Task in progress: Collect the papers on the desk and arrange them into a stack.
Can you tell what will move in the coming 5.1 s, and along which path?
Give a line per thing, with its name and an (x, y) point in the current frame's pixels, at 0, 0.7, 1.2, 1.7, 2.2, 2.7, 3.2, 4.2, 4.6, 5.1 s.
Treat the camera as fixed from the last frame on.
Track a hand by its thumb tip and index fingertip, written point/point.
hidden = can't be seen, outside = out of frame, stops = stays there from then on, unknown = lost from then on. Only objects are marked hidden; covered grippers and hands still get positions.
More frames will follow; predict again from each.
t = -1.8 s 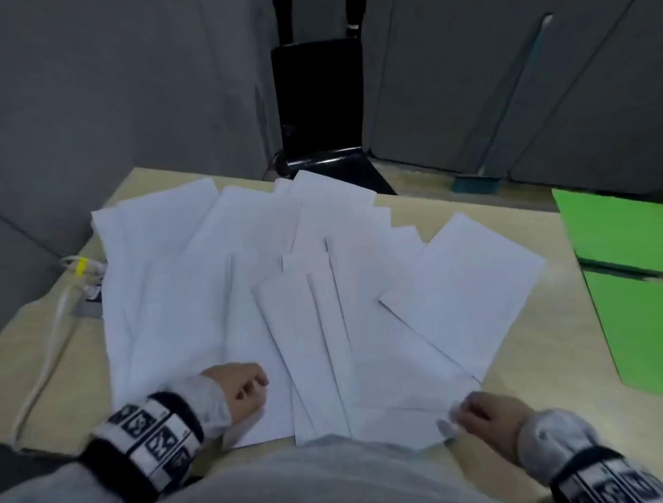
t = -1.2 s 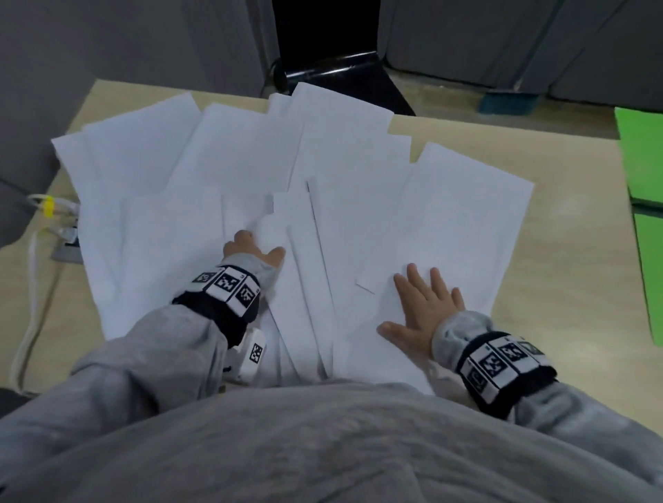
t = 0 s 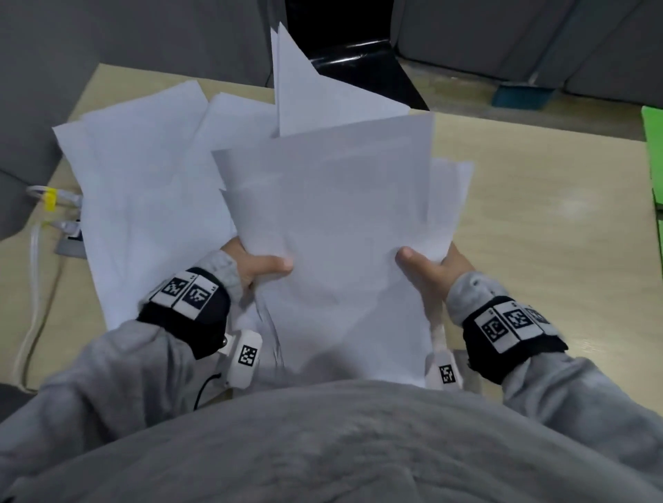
stack of white papers: (340, 249) (324, 232) (336, 205) (324, 243) (326, 219) (297, 238) (292, 240) (319, 183) (320, 201) (311, 196)
left hand: (299, 271)/(293, 246) (300, 230)/(270, 220) (265, 235)/(260, 226) (282, 253)/(270, 225) (211, 228)/(198, 217) (224, 234)/(187, 234) (257, 270)/(246, 253) (270, 161)/(239, 165) (288, 208)/(276, 186) (167, 194)/(117, 214)
right hand: (400, 251)/(414, 238) (373, 219)/(383, 209) (376, 223)/(400, 215) (363, 244)/(386, 232) (372, 217)/(381, 213) (350, 240)/(360, 235) (353, 233)/(365, 227) (368, 172)/(374, 177) (360, 189)/(392, 177) (360, 188)/(370, 179)

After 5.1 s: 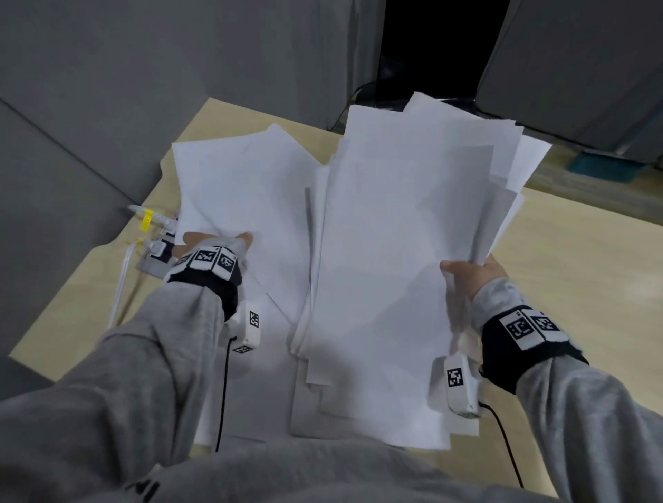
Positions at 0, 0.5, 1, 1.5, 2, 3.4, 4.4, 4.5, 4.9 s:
stack of white papers: (394, 264) (419, 273) (513, 183) (573, 126) (574, 91) (492, 147) (421, 254) (437, 235) (427, 227)
left hand: (248, 233)/(198, 242) (243, 254)/(224, 241) (303, 269)/(283, 217) (391, 310)/(346, 208) (388, 204)/(324, 114) (358, 188)/(306, 119) (368, 263)/(334, 226) (356, 219)/(333, 191) (355, 259)/(333, 252)
right hand: (445, 263)/(456, 255) (472, 268)/(481, 267) (588, 236)/(606, 223) outside (662, 223)/outside (576, 242)/(621, 188) (483, 271)/(496, 246) (526, 251)/(530, 230) (452, 304)/(467, 291)

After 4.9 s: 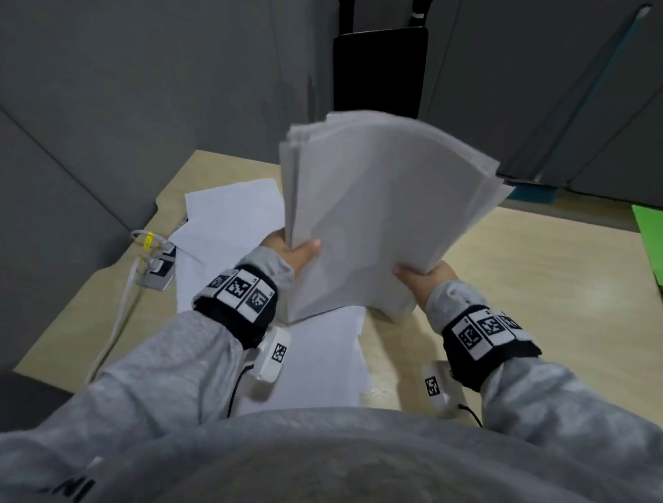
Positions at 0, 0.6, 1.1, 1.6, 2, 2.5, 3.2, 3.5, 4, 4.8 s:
stack of white papers: (368, 213) (355, 247) (310, 260) (297, 271) (304, 274) (300, 277) (325, 275) (327, 274) (325, 267) (330, 275)
left hand: (319, 236)/(304, 239) (227, 253)/(225, 255) (236, 262)/(226, 264) (223, 252)/(196, 253) (255, 255)/(239, 258) (247, 258)/(233, 251) (269, 256)/(254, 266) (296, 267)/(274, 256) (290, 250)/(279, 265) (296, 264)/(274, 247)
right hand: (393, 266)/(406, 261) (395, 251)/(398, 245) (354, 249)/(355, 249) (343, 257)/(353, 245) (346, 258)/(355, 250) (331, 269)/(352, 243) (374, 263)/(386, 251) (370, 265)/(374, 247) (360, 257)/(389, 253) (369, 255)/(393, 261)

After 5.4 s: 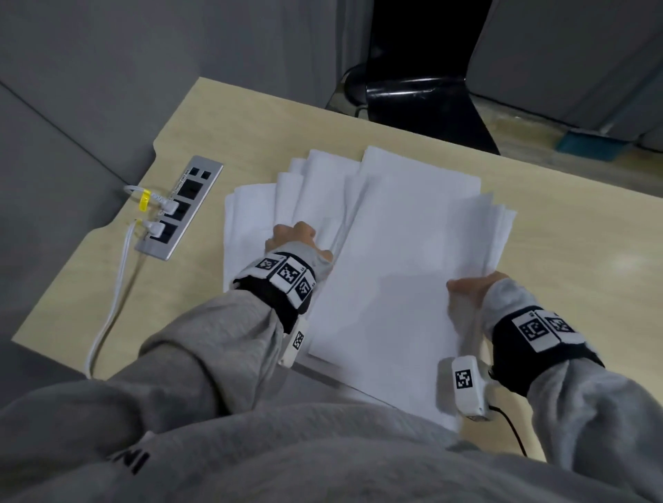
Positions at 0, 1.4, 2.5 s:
stack of white papers: (399, 285) (398, 242) (414, 278)
left hand: (326, 256)/(310, 236) (332, 250)/(327, 203) (284, 255)/(246, 234)
right hand: (441, 279)/(467, 288) (436, 266)/(445, 265) (463, 284)/(466, 286)

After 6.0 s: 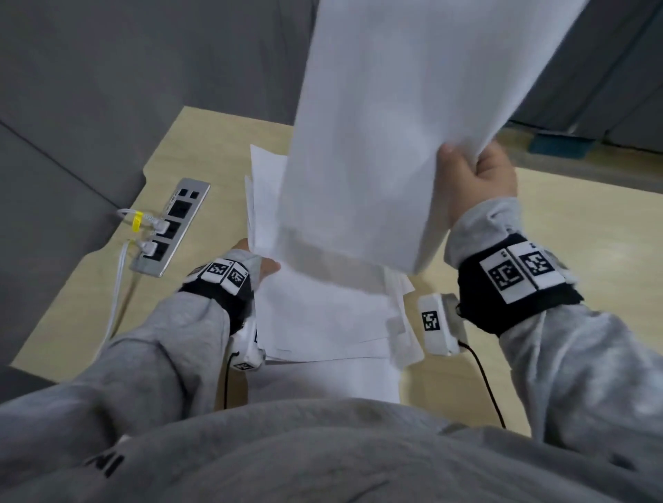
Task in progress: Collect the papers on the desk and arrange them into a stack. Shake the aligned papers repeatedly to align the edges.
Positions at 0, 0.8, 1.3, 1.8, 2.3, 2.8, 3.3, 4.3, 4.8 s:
stack of white papers: (363, 197) (346, 249) (353, 179) (402, 59) (408, 102) (400, 153) (382, 196) (388, 169) (393, 187)
left hand: (274, 264)/(252, 249) (300, 264)/(290, 254) (304, 221)/(282, 213) (301, 110)/(259, 100) (311, 118)/(264, 92) (310, 165)/(288, 118) (333, 198)/(296, 160) (313, 167)/(288, 150) (314, 175)/(282, 140)
right hand: (452, 153)/(446, 158) (391, 238)/(417, 249) (394, 210)/(410, 200) (480, 117)/(527, 105) (502, 126)/(520, 116) (484, 164)/(498, 138) (439, 191)/(456, 175) (477, 164)/(483, 158) (501, 163)/(513, 140)

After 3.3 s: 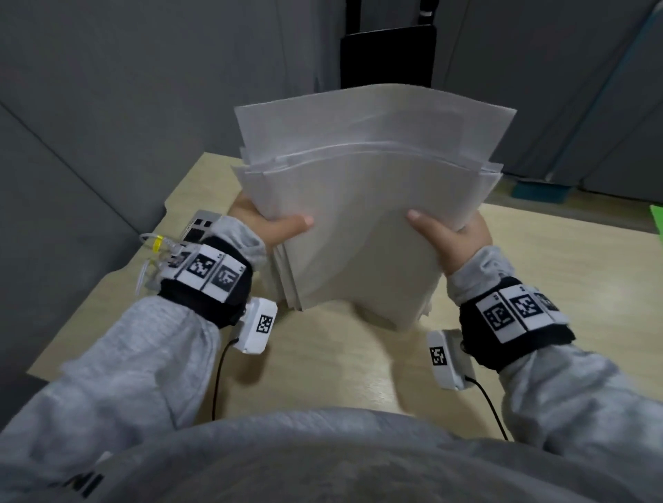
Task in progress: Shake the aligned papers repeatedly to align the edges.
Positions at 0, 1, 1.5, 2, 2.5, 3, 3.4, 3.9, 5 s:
stack of white papers: (363, 213) (364, 190) (368, 202) (364, 226) (367, 231) (366, 233) (367, 233) (366, 233) (366, 217)
left hand: (324, 213)/(297, 186) (309, 189)/(291, 177) (310, 194)/(287, 169) (317, 197)/(295, 150) (305, 159)/(316, 139) (290, 158)/(303, 152) (298, 145)/(317, 142) (283, 143)/(275, 141) (323, 219)/(307, 195)
right hand: (405, 208)/(418, 197) (425, 185)/(432, 182) (442, 184)/(452, 170) (448, 153)/(471, 120) (476, 159)/(465, 152) (468, 157)/(458, 149) (459, 161)/(458, 156) (456, 155)/(473, 159) (400, 222)/(408, 215)

